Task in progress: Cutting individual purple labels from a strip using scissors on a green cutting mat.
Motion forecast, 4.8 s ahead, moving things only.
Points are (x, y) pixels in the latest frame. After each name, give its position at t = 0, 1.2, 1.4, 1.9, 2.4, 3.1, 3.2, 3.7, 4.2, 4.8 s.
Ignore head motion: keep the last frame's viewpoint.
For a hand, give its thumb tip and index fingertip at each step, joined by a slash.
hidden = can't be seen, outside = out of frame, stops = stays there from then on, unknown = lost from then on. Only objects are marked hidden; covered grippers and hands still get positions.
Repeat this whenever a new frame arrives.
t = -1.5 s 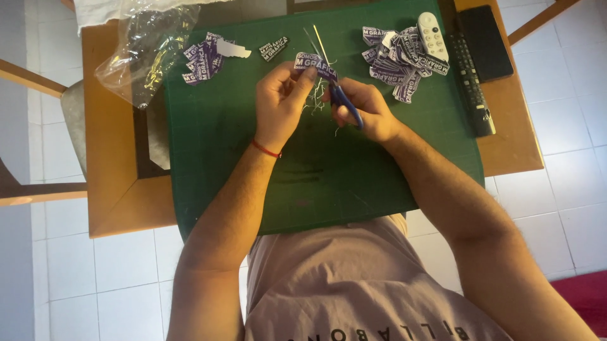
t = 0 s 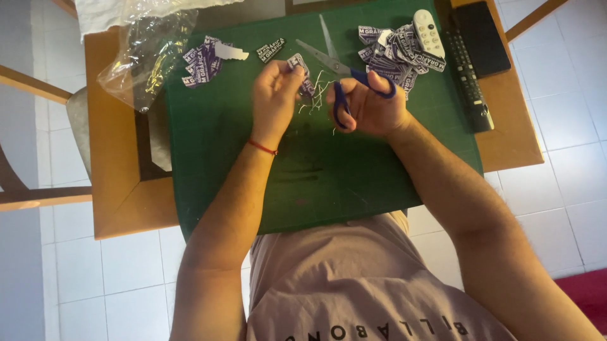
blue-handled scissors: (343, 72) (318, 90) (318, 90) (317, 89) (317, 89) (318, 90) (318, 90) (317, 90) (317, 90) (322, 86)
purple label with white lettering: (302, 76) (302, 72) (302, 72) (301, 71) (301, 71) (301, 71) (301, 71) (300, 72) (300, 72) (304, 64)
left hand: (301, 71)/(300, 74) (299, 69)/(292, 59) (299, 69)/(293, 61) (299, 69)/(295, 62) (299, 69)/(295, 63) (298, 69)/(294, 63) (298, 68)/(294, 63) (298, 69)/(294, 62) (297, 69)/(293, 61) (304, 71)/(307, 74)
right hand: (371, 75)/(329, 102) (323, 117)/(310, 104) (324, 117)/(310, 104) (325, 117)/(310, 104) (324, 118)/(311, 105) (324, 117)/(311, 106) (325, 118)/(312, 106) (325, 118)/(312, 106) (323, 117)/(314, 108) (327, 113)/(316, 103)

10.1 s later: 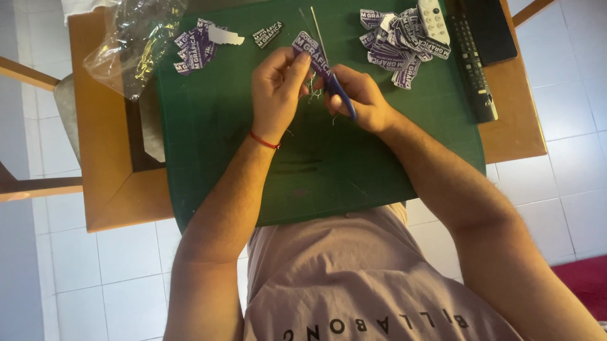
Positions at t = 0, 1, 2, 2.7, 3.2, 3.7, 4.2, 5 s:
left hand: (306, 59)/(310, 66) (303, 55)/(305, 57) (305, 56)/(307, 61) (300, 55)/(300, 66) (298, 53)/(300, 50) (304, 56)/(308, 62) (310, 60)/(314, 64) (307, 60)/(307, 66)

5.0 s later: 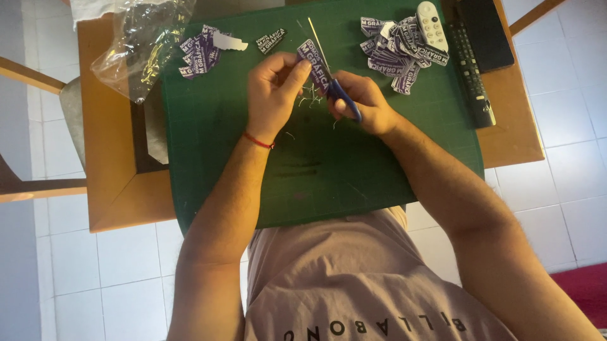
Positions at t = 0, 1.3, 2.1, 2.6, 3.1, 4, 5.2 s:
purple label with white lettering: (315, 64) (307, 72) (318, 66) (319, 63) (315, 64) (301, 66) (303, 70)
left hand: (308, 66)/(308, 71) (302, 68)/(297, 80) (313, 70)/(313, 81) (316, 69)/(316, 81) (307, 64)/(309, 68) (297, 57)/(300, 67) (300, 59)/(299, 73)

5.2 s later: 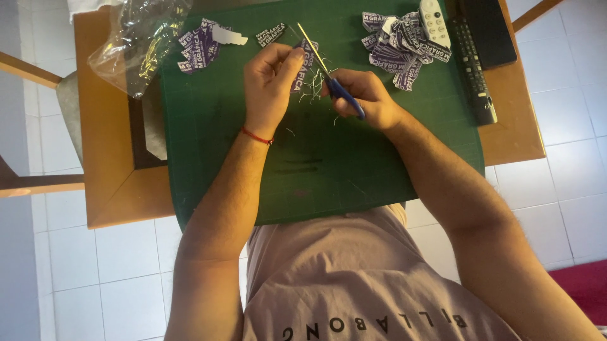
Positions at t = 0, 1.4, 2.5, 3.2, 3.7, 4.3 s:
purple label with white lettering: (304, 64) (324, 62) (316, 62) (305, 63) (312, 66) (321, 65)
left hand: (301, 54)/(300, 68) (324, 72)/(321, 84) (308, 60)/(312, 69) (301, 55)/(305, 65) (308, 59)/(311, 70) (314, 65)/(315, 74)

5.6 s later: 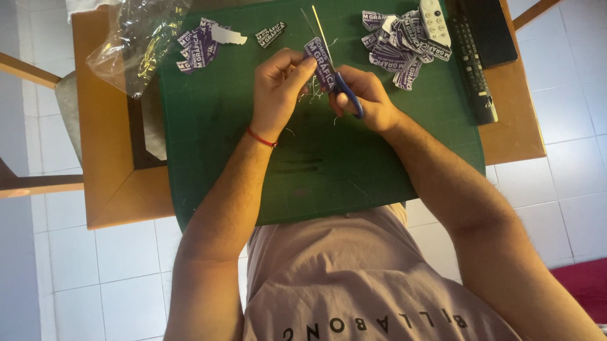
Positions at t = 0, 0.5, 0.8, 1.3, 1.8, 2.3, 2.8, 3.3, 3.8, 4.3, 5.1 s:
purple label with white lettering: (321, 63) (313, 63) (309, 63) (316, 67) (321, 65) (326, 64) (326, 63) (321, 63) (320, 68) (314, 63) (310, 51)
left hand: (313, 63)/(314, 73) (306, 58)/(309, 65) (303, 56)/(306, 66) (309, 59)/(310, 72) (313, 63)/(315, 73) (320, 66)/(318, 77) (322, 66)/(321, 76) (316, 64)/(315, 74) (314, 66)/(314, 75) (312, 60)/(312, 67) (308, 59)/(312, 65)

